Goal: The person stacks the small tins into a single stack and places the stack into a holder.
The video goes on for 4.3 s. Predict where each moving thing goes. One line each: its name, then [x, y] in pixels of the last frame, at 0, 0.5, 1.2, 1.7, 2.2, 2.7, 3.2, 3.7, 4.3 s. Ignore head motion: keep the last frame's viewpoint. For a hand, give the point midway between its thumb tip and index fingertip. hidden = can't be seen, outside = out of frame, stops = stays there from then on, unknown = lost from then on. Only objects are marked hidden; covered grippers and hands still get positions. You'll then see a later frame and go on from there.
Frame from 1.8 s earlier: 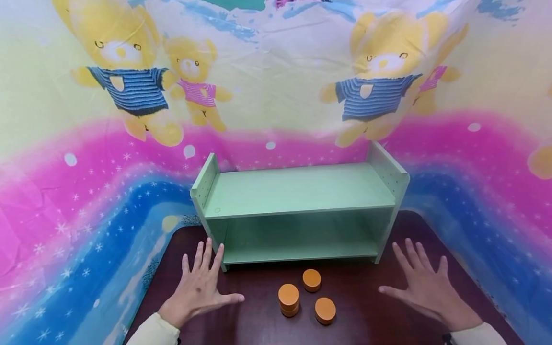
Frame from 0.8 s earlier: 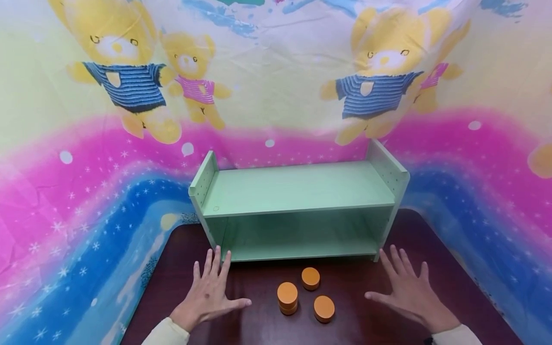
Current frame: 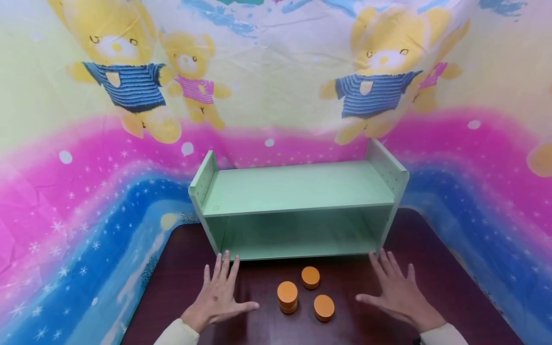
left hand: [250, 279] [257, 283] [267, 286] [273, 291] [280, 292] [286, 295] [289, 298] stops

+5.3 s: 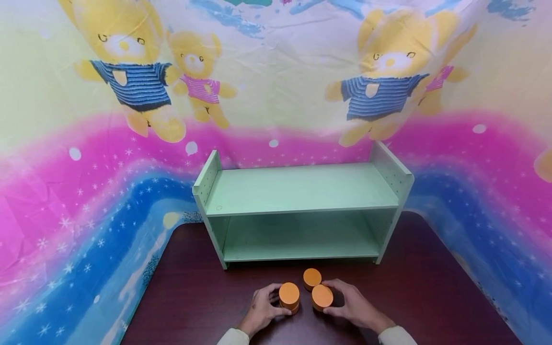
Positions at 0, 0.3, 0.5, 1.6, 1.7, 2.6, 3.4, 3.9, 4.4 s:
small round orange tin: [322, 298] [321, 295] [320, 294] [311, 288] [309, 288] [300, 287] [293, 288] stops
right hand: [324, 297] [322, 294] [322, 293] [313, 287] [312, 287] [302, 287] [294, 287] stops

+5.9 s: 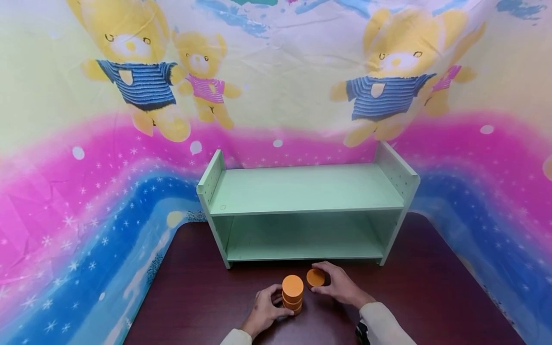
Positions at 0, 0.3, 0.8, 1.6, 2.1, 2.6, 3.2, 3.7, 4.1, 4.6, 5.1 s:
small round orange tin: [316, 279] [316, 279] [315, 279] [315, 280] [313, 278] [312, 275] [310, 271] [309, 269] [307, 268] [302, 272] [297, 277]
right hand: [314, 278] [316, 278] [316, 279] [317, 281] [315, 278] [314, 274] [312, 270] [311, 267] [309, 267] [304, 271] [299, 276]

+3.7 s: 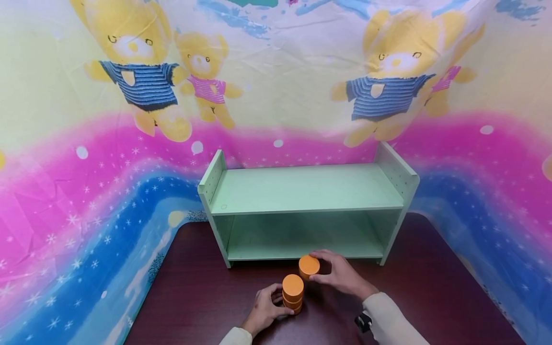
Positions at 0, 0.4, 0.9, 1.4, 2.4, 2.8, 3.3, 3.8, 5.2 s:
small round orange tin: [309, 267] [307, 267] [302, 270] [297, 276] [293, 279] [294, 280] [293, 279] [294, 280] [296, 273]
right hand: [311, 267] [309, 266] [304, 270] [299, 275] [296, 278] [301, 282] [301, 299] [298, 302] [298, 295]

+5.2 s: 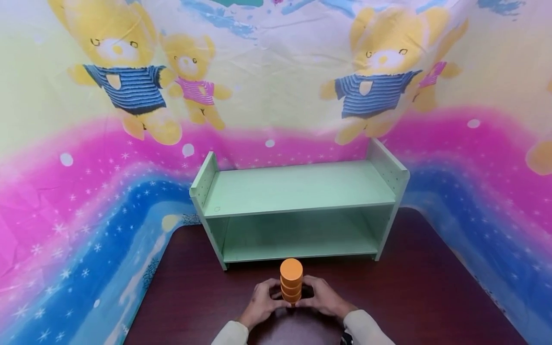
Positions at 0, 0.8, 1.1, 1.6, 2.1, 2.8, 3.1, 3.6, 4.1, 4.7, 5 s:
stack of two orange tins: [292, 299] [294, 288] [294, 285] [295, 276] [294, 266] [294, 252] [293, 247] [294, 235] [294, 223] [296, 209] [295, 201]
small round orange tin: [292, 289] [293, 276] [294, 273] [295, 264] [294, 253] [293, 237] [293, 230] [293, 217] [293, 203] [295, 188] [295, 181]
small round orange tin: [292, 272] [293, 258] [294, 254] [295, 244] [295, 233] [293, 217] [293, 210] [292, 196] [293, 182] [295, 166] [294, 159]
left hand: [292, 297] [294, 286] [295, 282] [296, 274] [294, 265] [293, 249] [293, 244] [292, 233] [294, 222] [296, 209] [296, 202]
right hand: [294, 294] [297, 285] [298, 281] [299, 273] [298, 263] [298, 249] [298, 244] [298, 233] [300, 223] [302, 209] [301, 201]

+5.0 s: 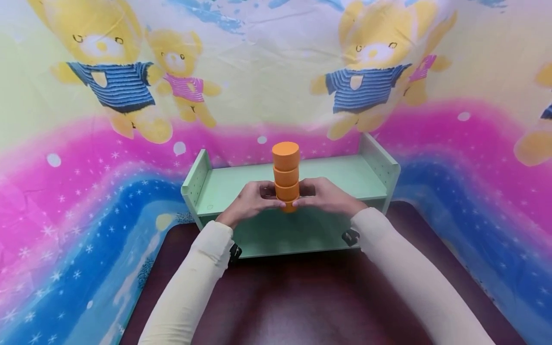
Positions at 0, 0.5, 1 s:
left hand: [288, 198] [288, 190] [287, 186]

